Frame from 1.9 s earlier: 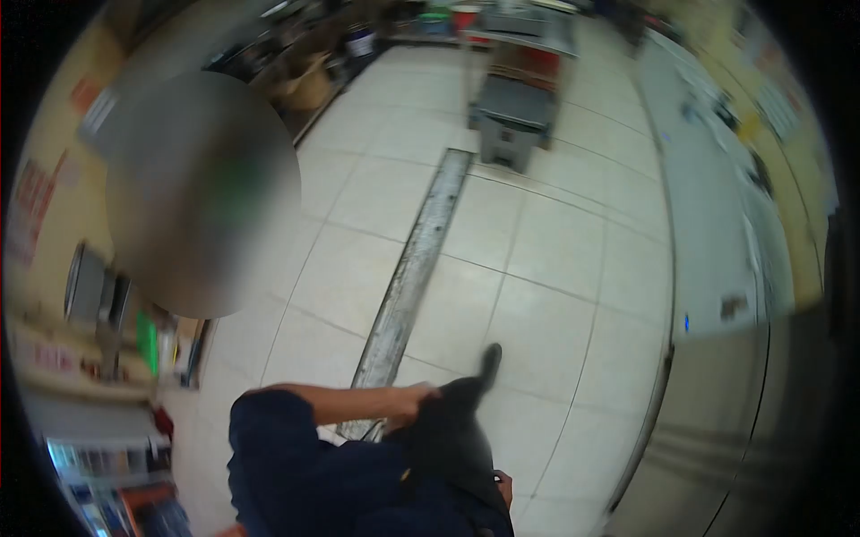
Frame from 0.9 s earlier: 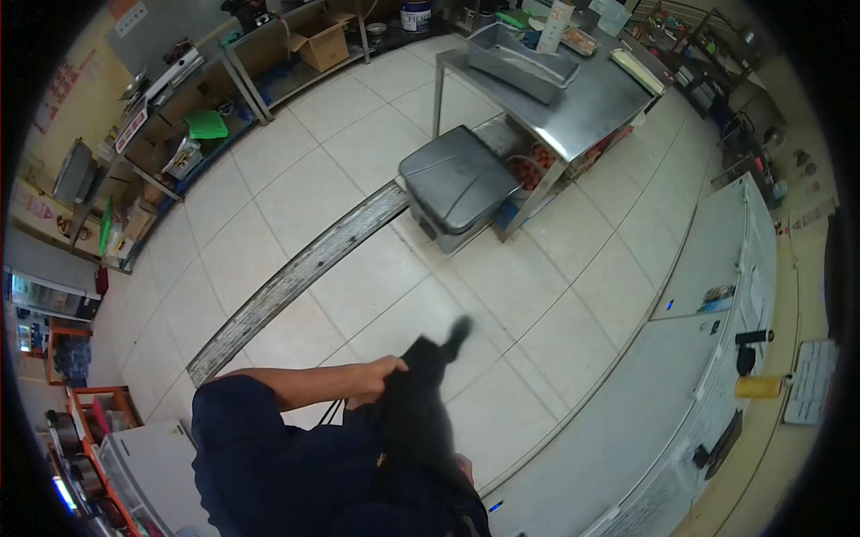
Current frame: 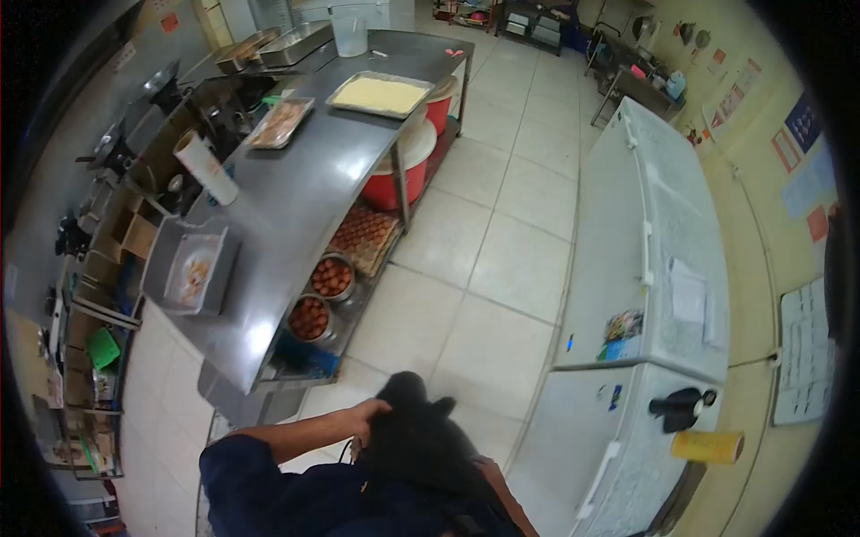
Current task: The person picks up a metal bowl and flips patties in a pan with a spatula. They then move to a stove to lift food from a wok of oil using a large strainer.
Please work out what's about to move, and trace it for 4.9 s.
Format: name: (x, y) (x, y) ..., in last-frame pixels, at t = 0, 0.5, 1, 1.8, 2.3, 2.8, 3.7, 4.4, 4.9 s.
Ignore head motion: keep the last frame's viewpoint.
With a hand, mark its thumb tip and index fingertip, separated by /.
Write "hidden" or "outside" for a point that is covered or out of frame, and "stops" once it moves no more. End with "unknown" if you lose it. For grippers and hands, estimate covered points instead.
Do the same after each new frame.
left hand: (390, 408)/(391, 419) (468, 220)/(464, 237) (520, 116)/(512, 132) (517, 57)/(519, 66) (517, 26)/(520, 34) (499, 9)/(503, 14) outside outside outside
right hand: (467, 462)/(465, 456) (549, 279)/(541, 262) (575, 161)/(569, 154) (567, 63)/(560, 57) (560, 41)/(549, 36) (536, 22)/(527, 19) outside outside outside

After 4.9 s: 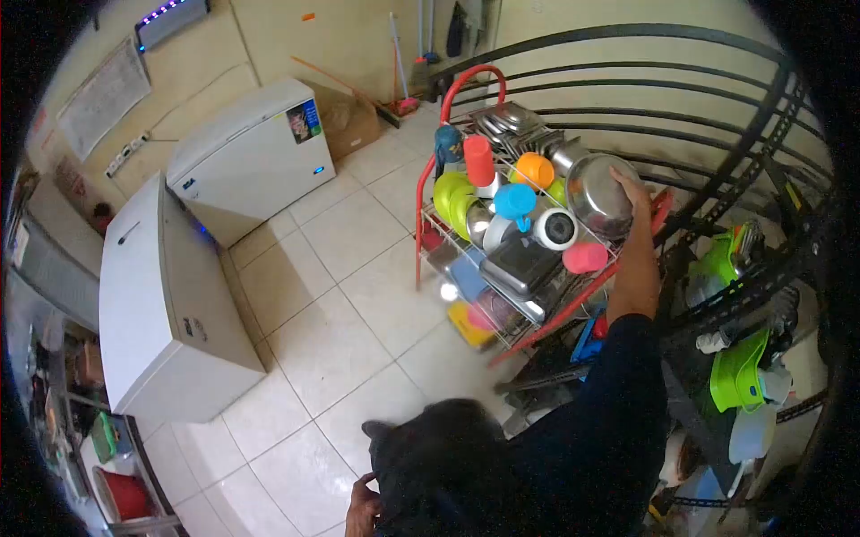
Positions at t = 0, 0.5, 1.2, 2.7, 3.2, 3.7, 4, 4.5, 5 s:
stainless steel bowl: (603, 195) (603, 157) (158, 426) hidden hidden hidden hidden hidden hidden
left hand: (541, 235)/(559, 250) (390, 488)/(409, 492) outside unknown
right hand: (613, 167)/(646, 183) (596, 130)/(644, 121) (204, 447)/(200, 475) unknown

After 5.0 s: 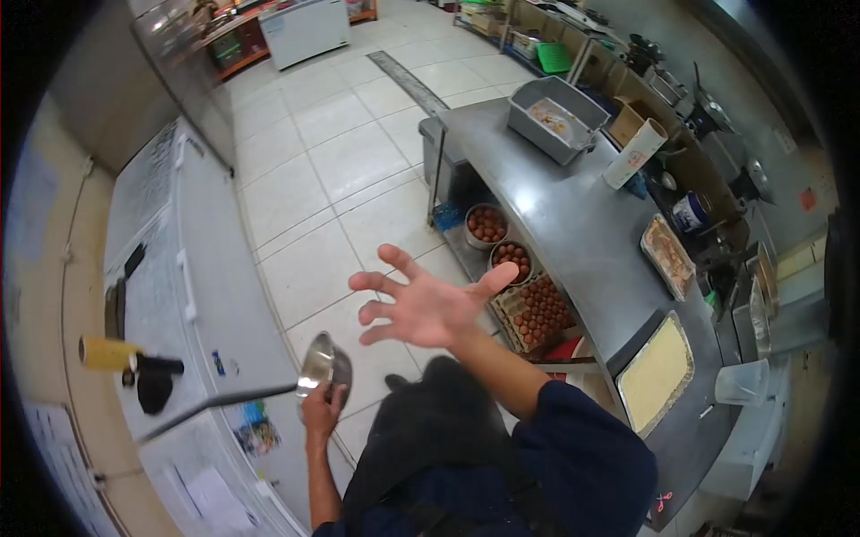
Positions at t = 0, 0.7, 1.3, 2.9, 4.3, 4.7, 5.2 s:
stainless steel bowl: (324, 373) (304, 174) (307, 107) (447, 24) (550, 3) (566, 7) (570, 21)
metal tray of raw patties: hidden hidden hidden outside (577, 21) (592, 34) (591, 38)
left hand: (344, 385)/(334, 387) (286, 267)/(278, 272) (304, 104)/(298, 108) (451, 23)/(449, 26) outside (564, 6)/(565, 6) (564, 19)/(566, 21)
right hand: (519, 265)/(379, 245) outside outside (489, 6)/(493, 13) (578, 30)/(577, 32) (599, 43)/(599, 45) (607, 30)/(611, 33)

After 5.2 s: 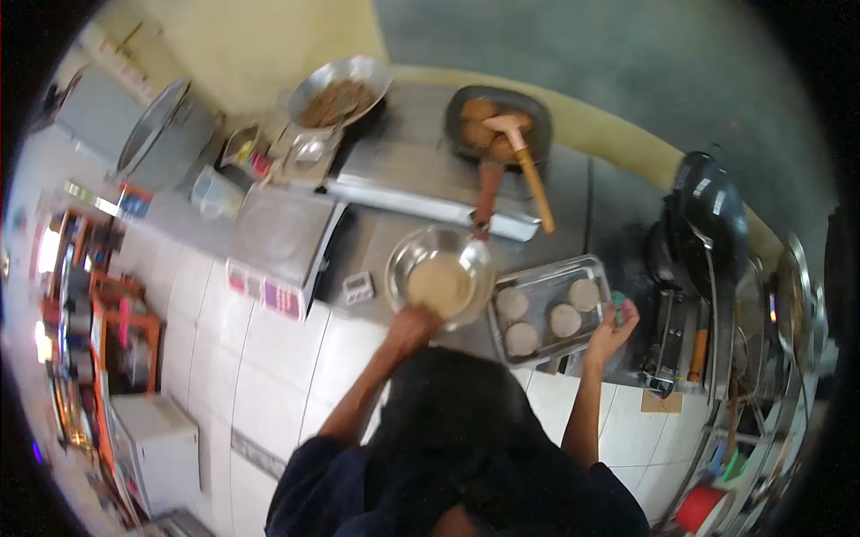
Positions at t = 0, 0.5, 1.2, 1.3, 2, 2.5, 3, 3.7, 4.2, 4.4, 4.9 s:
wooden-handled pink spatula: (527, 165) (527, 165) (551, 153) (538, 163) (540, 159) (540, 155) (513, 159) (501, 115) (506, 133) (490, 133) (526, 132)
browned patty: (478, 110) (478, 110) (478, 110) (478, 110) (478, 110) (478, 110) (478, 110) (460, 108) (446, 111) (426, 108) (358, 101)
browned patty: (477, 134) (477, 134) (477, 134) (477, 134) (477, 134) (477, 134) (481, 145) (459, 141) stops
browned patty: (504, 146) (504, 146) (504, 146) (504, 146) (495, 143) (488, 136) (486, 124) stops
left hand: (430, 324)/(436, 319) (426, 344)/(426, 327) (461, 212)/(479, 219) (473, 204)/(491, 212) (491, 216)/(490, 220) (488, 217)/(488, 223) (487, 219)/(489, 223) (488, 220)/(490, 223) (481, 220)/(490, 219) stops
right hand: (612, 302)/(626, 300) (560, 255)/(570, 245) (567, 191)/(562, 159) (561, 196)/(554, 168) (552, 193)/(547, 169) (553, 187)/(548, 162) (532, 193)/(525, 162) (516, 150)/(509, 123) (516, 166)/(507, 139) (509, 163)/(499, 138) (538, 163)/(533, 142)

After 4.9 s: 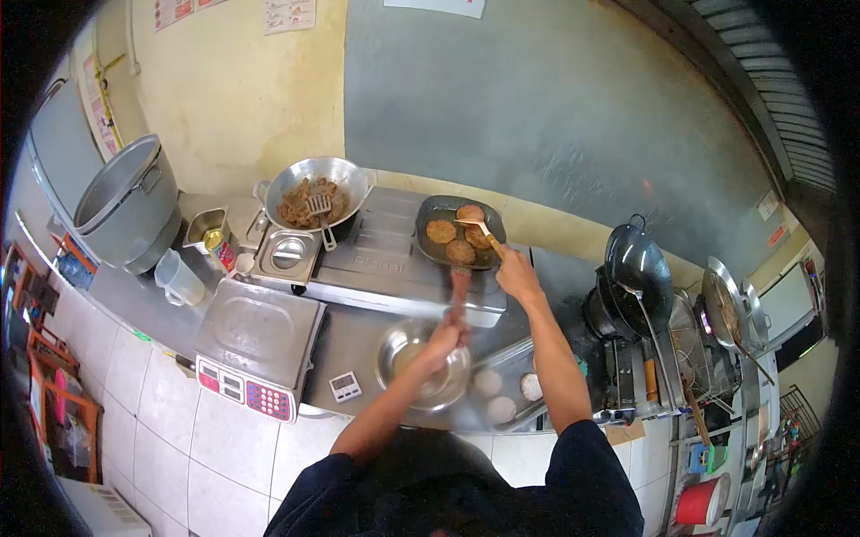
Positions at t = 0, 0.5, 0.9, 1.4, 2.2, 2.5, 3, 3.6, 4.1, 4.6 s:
wooden-handled pink spatula: (489, 236) (508, 259) (467, 245) (489, 231) (474, 254) (497, 243) (493, 250) (497, 257) (496, 238) (500, 256)
browned patty: (460, 251) (460, 251) (460, 251) (460, 251) (440, 235) stops
browned patty: (478, 238) (476, 245) (472, 251) (472, 251) (472, 251) (472, 251) (472, 251) (472, 251) (472, 251) (471, 260)
right hand: (508, 263)/(502, 246) (531, 282)/(524, 266) (495, 270)/(484, 249) (504, 255)/(500, 235) (505, 279)/(495, 261) (514, 269)/(508, 253) (512, 275)/(504, 258) (520, 283)/(514, 265) (512, 271)/(508, 253) (524, 279)/(516, 261)

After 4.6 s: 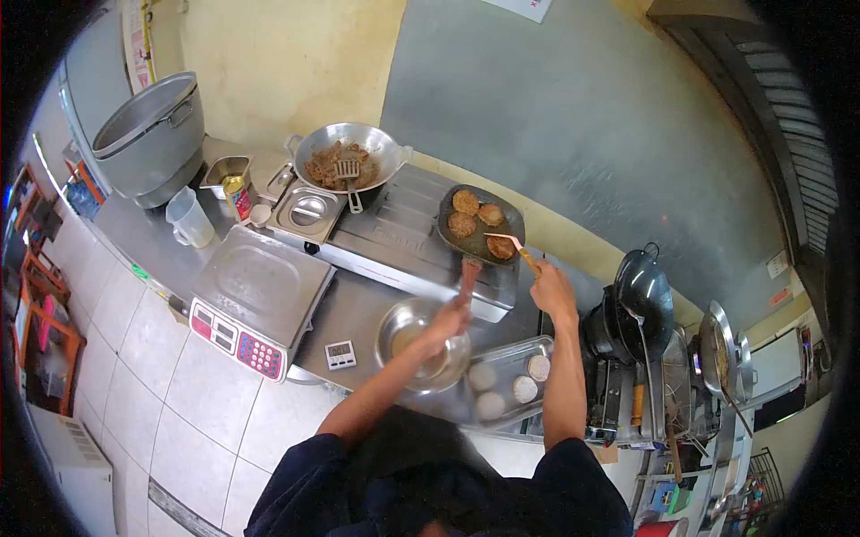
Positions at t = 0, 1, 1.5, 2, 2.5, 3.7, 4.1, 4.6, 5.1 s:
wooden-handled pink spatula: (521, 251) (525, 222) (532, 228) (532, 251) (528, 243) (504, 240) (500, 239) (524, 256) (493, 231)
browned patty: (490, 215) (492, 205) (508, 218) stops
right hand: (541, 278)/(536, 260) (537, 247)/(534, 228) (543, 254)/(539, 235) (549, 280)/(545, 259) (546, 274)/(541, 258) (528, 265)/(518, 246) (524, 265)/(515, 247) (545, 283)/(538, 266) (516, 260)/(509, 240)

